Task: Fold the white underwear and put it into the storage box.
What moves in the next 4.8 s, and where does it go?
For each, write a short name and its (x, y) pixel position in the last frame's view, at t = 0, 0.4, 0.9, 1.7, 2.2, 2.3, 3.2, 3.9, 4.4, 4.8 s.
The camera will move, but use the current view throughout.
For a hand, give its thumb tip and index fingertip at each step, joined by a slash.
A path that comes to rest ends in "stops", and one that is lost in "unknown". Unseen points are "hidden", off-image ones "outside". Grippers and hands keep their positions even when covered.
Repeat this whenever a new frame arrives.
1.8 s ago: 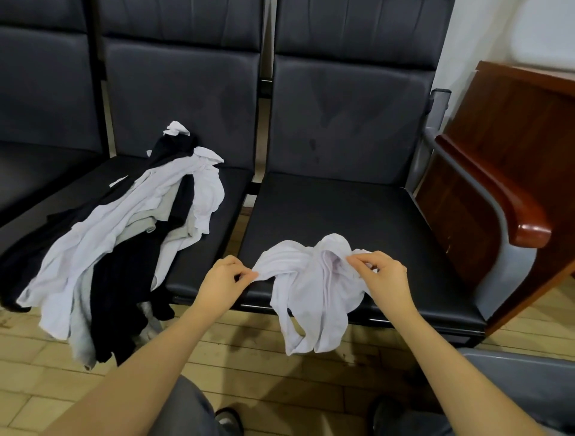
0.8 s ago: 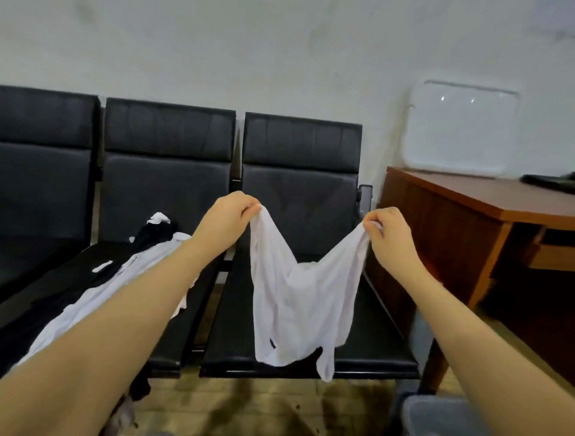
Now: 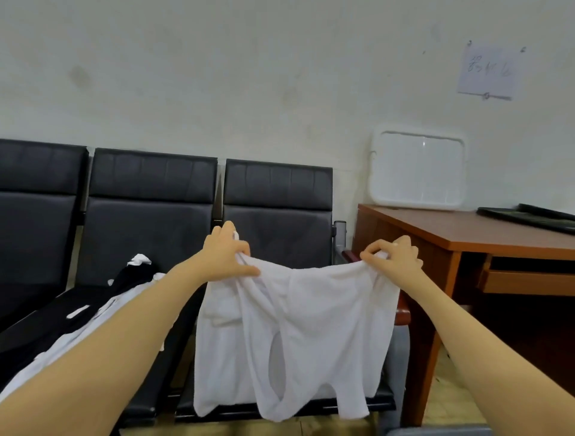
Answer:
white sleeveless undershirt: (301, 333) (304, 337) (294, 341) (311, 374) (290, 384) (287, 378) (284, 398) (281, 384) (279, 369) (280, 330)
left hand: (257, 262)/(247, 258) (234, 270)/(242, 272) (215, 267)/(220, 265) (253, 274)/(244, 282) (247, 307)/(239, 312) (242, 311)/(237, 314) (253, 354)/(245, 338) (246, 331)/(245, 331) (251, 311)/(249, 314) (253, 270)/(252, 272)
right hand: (362, 252)/(364, 255) (373, 262)/(375, 266) (375, 275)/(373, 278) (393, 279)/(393, 277) (349, 311)/(349, 310) (341, 313)/(340, 313) (326, 359)/(331, 341) (312, 332)/(311, 329) (312, 311)/(311, 312) (317, 276)/(316, 275)

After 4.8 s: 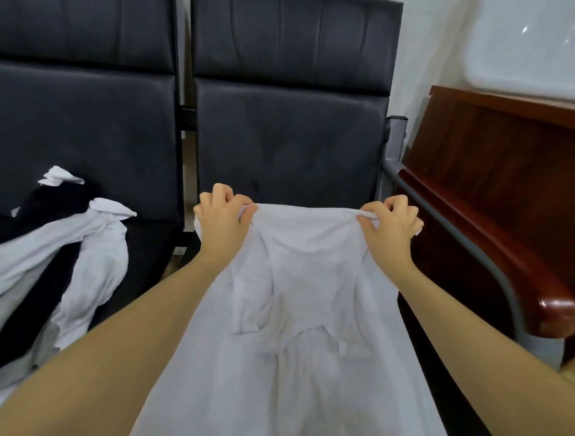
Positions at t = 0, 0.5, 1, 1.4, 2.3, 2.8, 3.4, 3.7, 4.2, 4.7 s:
white sleeveless undershirt: (296, 319) (304, 386) (299, 373) (289, 382) (292, 369) (296, 360) (302, 375) (297, 390) (292, 385) (278, 383)
left hand: (247, 205)/(246, 207) (224, 289)/(215, 294) (239, 376)/(227, 341) (241, 396)/(214, 348) (225, 302)/(224, 308) (215, 306)/(210, 299) (294, 425)/(280, 352) (254, 403)/(249, 348) (196, 311)/(186, 306) (168, 298)/(165, 304)
right hand: (366, 217)/(364, 215) (398, 329)/(385, 321) (382, 401)/(424, 376) (417, 396)/(415, 361) (375, 306)/(379, 307) (387, 306)/(393, 295) (350, 379)/(351, 337) (335, 373)/(339, 337) (259, 325)/(260, 311) (266, 328)/(269, 326)

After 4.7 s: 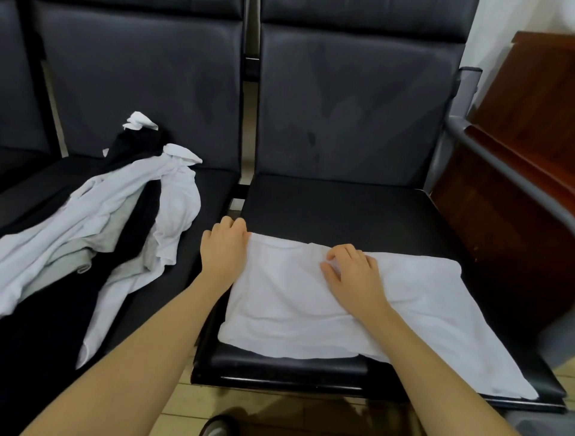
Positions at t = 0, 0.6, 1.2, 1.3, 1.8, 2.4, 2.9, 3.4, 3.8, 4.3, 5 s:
white sleeveless undershirt: (337, 306) (344, 306) (348, 321) (347, 326) (391, 326) (380, 324) (380, 324) (378, 316) (373, 316) (383, 314) (379, 314)
left hand: (241, 229)/(238, 234) (265, 253)/(249, 232) (269, 242)/(269, 211) (291, 239)/(292, 204) (452, 259)/(453, 235) (378, 283)/(367, 266) (340, 259)/(341, 264) (329, 244)/(330, 251) (362, 267)/(355, 271) (382, 356)/(360, 298) (348, 357)/(346, 342)
right hand: (327, 261)/(329, 261) (339, 276)/(340, 253) (343, 301)/(343, 271) (329, 299)/(328, 274) (451, 298)/(434, 294) (422, 269)/(429, 269) (452, 269)/(448, 269) (459, 275)/(452, 279) (402, 279)/(396, 266) (439, 346)/(441, 332) (463, 334)/(452, 320)

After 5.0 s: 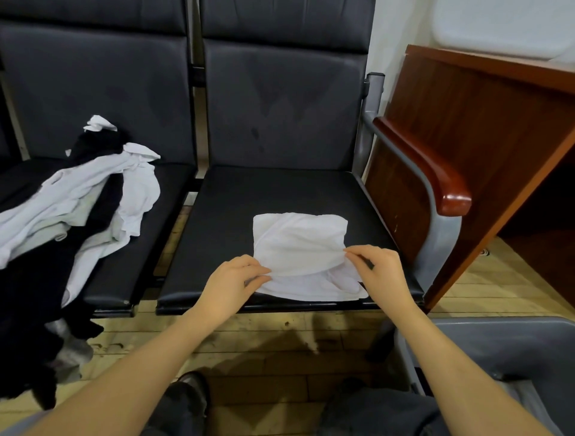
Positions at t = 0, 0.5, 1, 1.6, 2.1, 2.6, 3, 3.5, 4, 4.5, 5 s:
white sleeveless undershirt: (302, 256) (302, 255) (305, 258) (310, 263) (309, 262) (310, 258) (307, 263) (342, 254) (544, 336) (472, 415) (469, 419)
left hand: (270, 278)/(271, 271) (258, 248)/(264, 244) (280, 295)/(282, 297) (275, 280)/(274, 283) (297, 249)/(295, 242) (332, 285)/(326, 244) (293, 247)/(281, 222) (314, 229)/(318, 209) (507, 301)/(511, 282) (453, 394)/(445, 371) (468, 381)/(463, 356)
right hand: (347, 254)/(342, 247) (328, 282)/(328, 268) (367, 267)/(356, 261) (395, 279)/(366, 266) (358, 248)/(352, 255) (353, 218)/(352, 223) (331, 244)/(349, 242) (382, 228)/(391, 210) (574, 317)/(558, 310) (491, 405)/(485, 373) (485, 397)/(480, 376)

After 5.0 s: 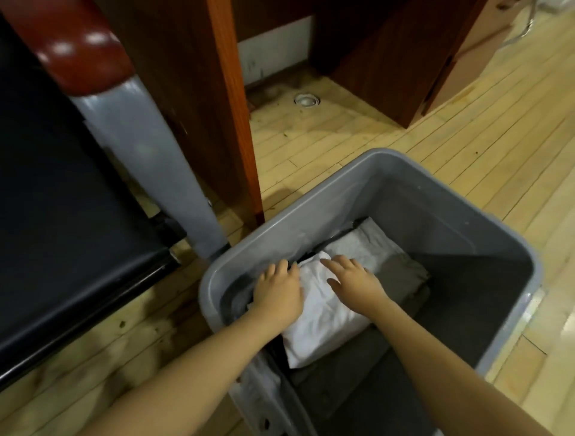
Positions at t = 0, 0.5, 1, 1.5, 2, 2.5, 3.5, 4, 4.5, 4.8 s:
white sleeveless undershirt: (319, 310) (298, 397) hidden hidden hidden hidden hidden hidden hidden hidden
left hand: (303, 282)/(295, 254) (144, 276)/(136, 207) unknown
right hand: (328, 277)/(321, 256) (228, 238)/(223, 208) unknown

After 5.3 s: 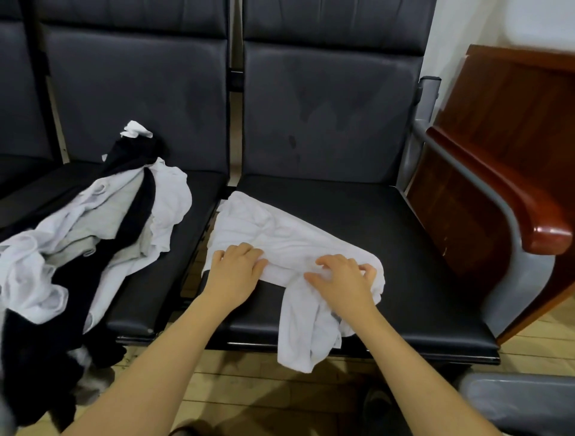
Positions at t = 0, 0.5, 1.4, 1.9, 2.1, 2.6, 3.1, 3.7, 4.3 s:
white sleeveless undershirt: (292, 259) (300, 262) (283, 275) (299, 290) (300, 292) (339, 273) (397, 211) (342, 301) (347, 299)
left hand: (262, 254)/(263, 247) (264, 241)/(261, 242) (234, 294)/(230, 297) (227, 288)/(222, 286) (231, 268)/(225, 271) (278, 205)/(278, 210) (332, 104)/(333, 100) (307, 245)/(299, 248) (312, 266)/(312, 267)
right hand: (311, 264)/(314, 260) (336, 258)/(331, 262) (283, 300)/(284, 307) (340, 266)/(351, 245) (344, 272)/(345, 254) (398, 219)/(394, 211) (510, 93)/(506, 85) (350, 273)/(341, 256) (360, 269)/(361, 277)

